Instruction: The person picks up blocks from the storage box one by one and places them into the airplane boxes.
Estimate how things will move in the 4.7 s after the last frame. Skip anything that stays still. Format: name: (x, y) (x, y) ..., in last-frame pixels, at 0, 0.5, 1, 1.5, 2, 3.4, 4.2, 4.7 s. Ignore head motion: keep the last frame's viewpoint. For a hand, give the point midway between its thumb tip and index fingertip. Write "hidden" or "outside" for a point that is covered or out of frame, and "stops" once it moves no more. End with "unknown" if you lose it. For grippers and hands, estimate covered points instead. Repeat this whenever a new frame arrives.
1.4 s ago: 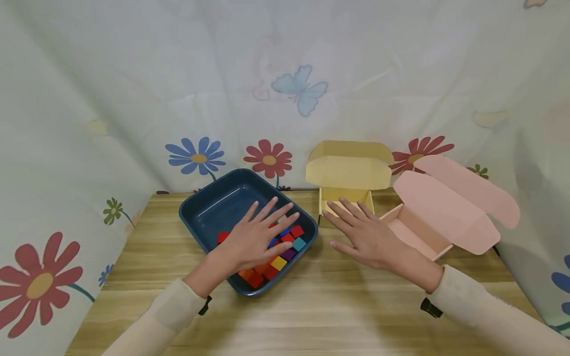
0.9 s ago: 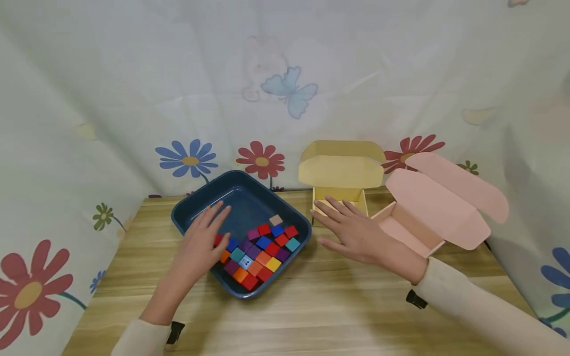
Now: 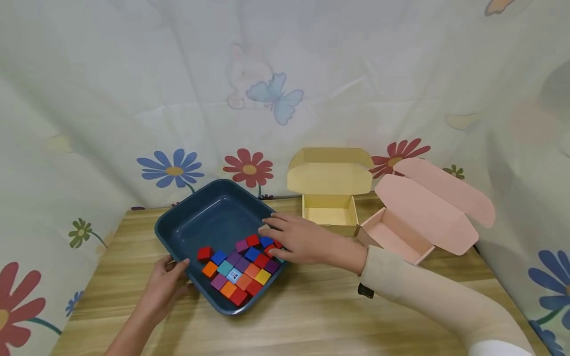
red block: (205, 254) (205, 254) (205, 254) (205, 254) hidden (209, 237) (257, 214) (296, 203)
right hand: (259, 241) (246, 247) (234, 244) (204, 246) (191, 252) (205, 241) (250, 218) (288, 206)

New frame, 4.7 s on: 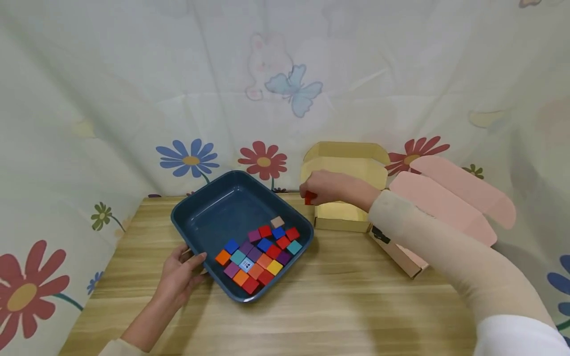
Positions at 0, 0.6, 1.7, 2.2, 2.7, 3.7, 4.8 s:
red block: (310, 198) (355, 205) hidden (419, 264) stops
right hand: (302, 200) (347, 206) unknown

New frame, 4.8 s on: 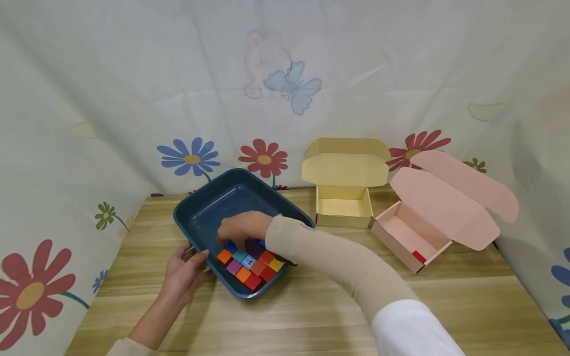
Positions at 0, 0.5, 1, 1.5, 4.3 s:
blue block: (231, 246) (231, 244) (237, 236) (259, 229) (401, 238)
right hand: (228, 250) (228, 248) (231, 239) (254, 232) (393, 241)

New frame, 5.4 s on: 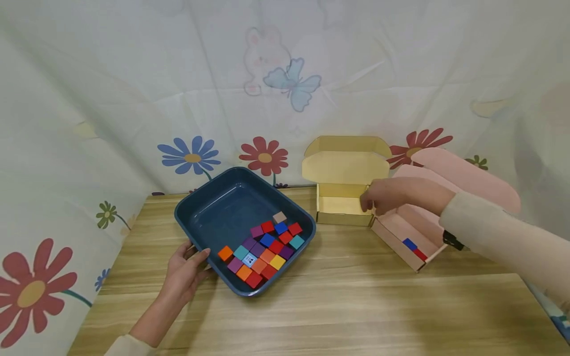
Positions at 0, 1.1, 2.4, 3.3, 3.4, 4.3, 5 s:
purple block: (256, 231) (256, 231) (252, 229) (234, 211) hidden hidden hidden
right hand: (357, 212) (245, 227) (247, 234) (233, 213) (235, 212) (282, 205) (329, 201)

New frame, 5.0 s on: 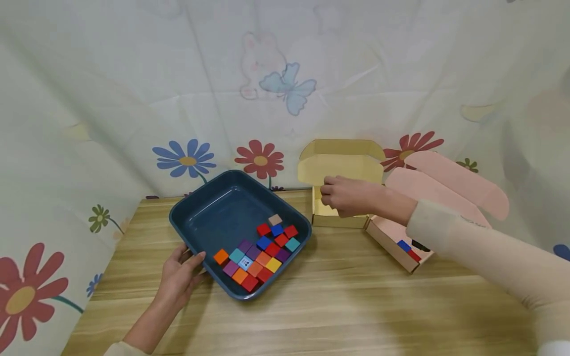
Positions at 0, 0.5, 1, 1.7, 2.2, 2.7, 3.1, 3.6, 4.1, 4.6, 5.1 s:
right hand: (325, 203) (352, 207) (370, 214) (384, 235) (378, 236) (373, 217) (319, 196) (248, 218) (218, 235) (205, 252) (208, 259)

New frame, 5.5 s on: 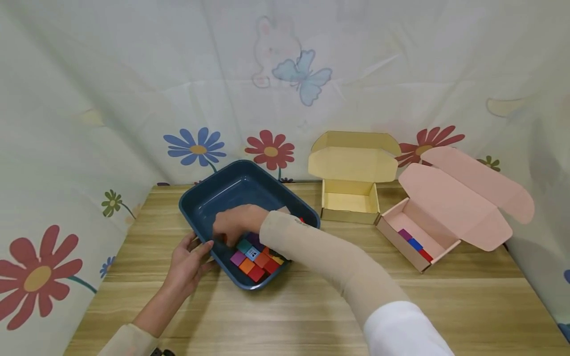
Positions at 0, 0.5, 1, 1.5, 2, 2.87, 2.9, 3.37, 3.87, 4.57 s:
orange block: (224, 237) (235, 219) (251, 216) (279, 205) (303, 202) (347, 203) (348, 203) (372, 204) (384, 213) (399, 225)
right hand: (221, 244) (233, 227) (247, 222) (270, 213) (293, 209) (335, 208) (337, 208) (359, 208) unknown

